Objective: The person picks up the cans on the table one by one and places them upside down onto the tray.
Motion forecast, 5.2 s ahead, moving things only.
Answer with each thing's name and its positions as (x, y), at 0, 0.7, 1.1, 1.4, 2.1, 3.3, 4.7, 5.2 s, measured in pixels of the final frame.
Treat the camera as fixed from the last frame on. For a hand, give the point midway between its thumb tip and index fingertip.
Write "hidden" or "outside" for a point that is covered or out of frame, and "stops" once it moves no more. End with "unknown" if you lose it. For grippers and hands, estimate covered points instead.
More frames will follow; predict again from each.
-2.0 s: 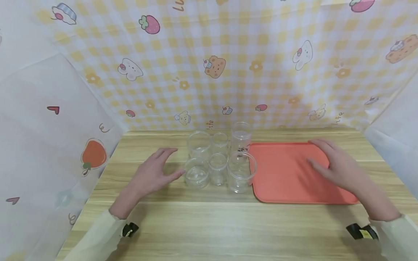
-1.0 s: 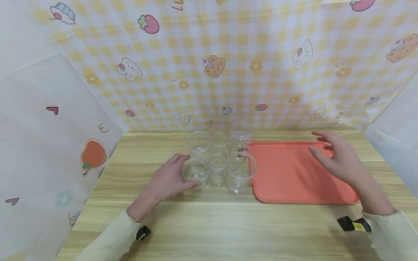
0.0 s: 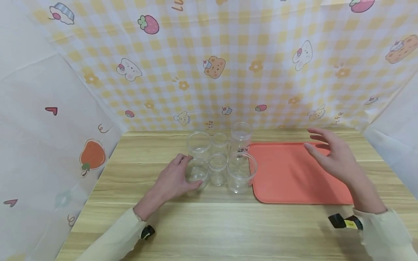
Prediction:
short wide clear plastic jar: (197, 175) (195, 174) (192, 171) (188, 168) (181, 161) (180, 147) (182, 143) (185, 142)
left hand: (195, 171) (192, 171) (188, 170) (185, 167) (179, 159) (167, 144) (168, 142) (170, 141)

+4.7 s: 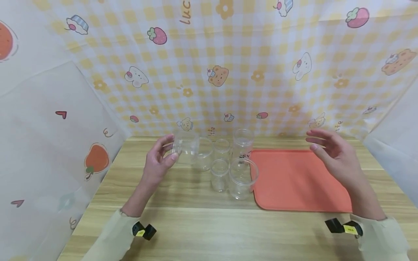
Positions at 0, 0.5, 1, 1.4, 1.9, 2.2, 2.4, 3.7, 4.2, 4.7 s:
short wide clear plastic jar: (186, 147) (188, 146) (190, 145) (191, 143) (194, 141) (195, 141) (196, 140) (205, 140) (208, 141) (212, 140)
left hand: (172, 146) (174, 145) (177, 143) (178, 142) (181, 139) (182, 139) (183, 138) (192, 139) (195, 138) (198, 138)
right hand: (309, 140) (309, 140) (308, 139) (306, 138) (302, 136) (301, 136) (300, 136) (286, 136) (281, 137) (276, 137)

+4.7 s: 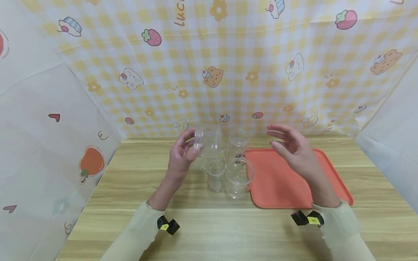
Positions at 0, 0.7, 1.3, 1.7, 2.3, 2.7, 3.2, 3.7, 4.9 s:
short wide clear plastic jar: (208, 141) (211, 141) (214, 143) (216, 144) (219, 145) (222, 144) (225, 145) (227, 145) (232, 146)
left hand: (195, 139) (197, 139) (202, 140) (203, 141) (206, 143) (209, 142) (212, 142) (214, 142) (219, 144)
right hand: (271, 136) (265, 136) (262, 137) (261, 137) (256, 139) (254, 139) (251, 139) (248, 140) (241, 141)

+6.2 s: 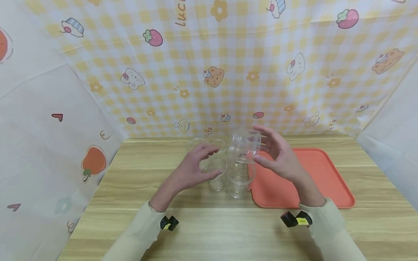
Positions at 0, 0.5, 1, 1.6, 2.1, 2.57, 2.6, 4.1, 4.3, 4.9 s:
short wide clear plastic jar: (246, 146) (254, 147) (264, 149) (271, 149) (277, 149) (281, 149) (282, 149) (294, 150) (296, 151) (305, 153)
right hand: (252, 143) (260, 144) (271, 148) (279, 148) (285, 148) (289, 149) (289, 149) (302, 150) (305, 151) (312, 152)

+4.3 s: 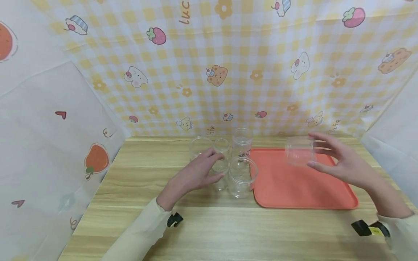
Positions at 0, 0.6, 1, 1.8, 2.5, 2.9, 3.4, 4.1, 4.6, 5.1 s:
short wide clear plastic jar: (300, 152) (308, 153) (312, 154) (316, 161) stops
tall narrow clear plastic jar: (220, 175) (220, 175) (220, 175) (220, 175) (220, 175) (220, 175) (220, 175) (220, 174) (216, 173) (211, 169)
left hand: (222, 169) (222, 169) (222, 168) (222, 168) (222, 169) (223, 168) (223, 168) (222, 169) (218, 168) (211, 161)
right hand: (308, 151) (316, 152) (318, 152) (318, 155) (315, 154) (313, 155) (313, 155) (318, 149) (324, 154) (325, 160)

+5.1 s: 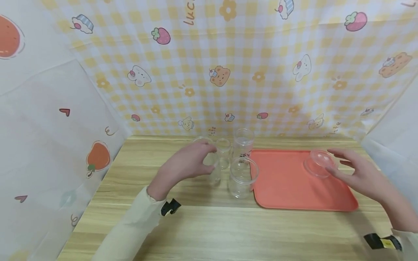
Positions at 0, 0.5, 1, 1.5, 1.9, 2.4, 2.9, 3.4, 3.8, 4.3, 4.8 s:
tall narrow clear plastic jar: (212, 168) (210, 166) (207, 162) (203, 157) (201, 154) (200, 151) (200, 149) (202, 146) (206, 142) (211, 140) (215, 139)
left hand: (213, 160) (211, 159) (206, 153) (202, 151) (199, 148) (195, 145) (191, 143) (189, 139) (189, 137) (192, 135) (194, 133)
right hand: (326, 161) (326, 162) (326, 161) (325, 161) (324, 160) (324, 158) (323, 156) (322, 154) (321, 153) (320, 152) (319, 148)

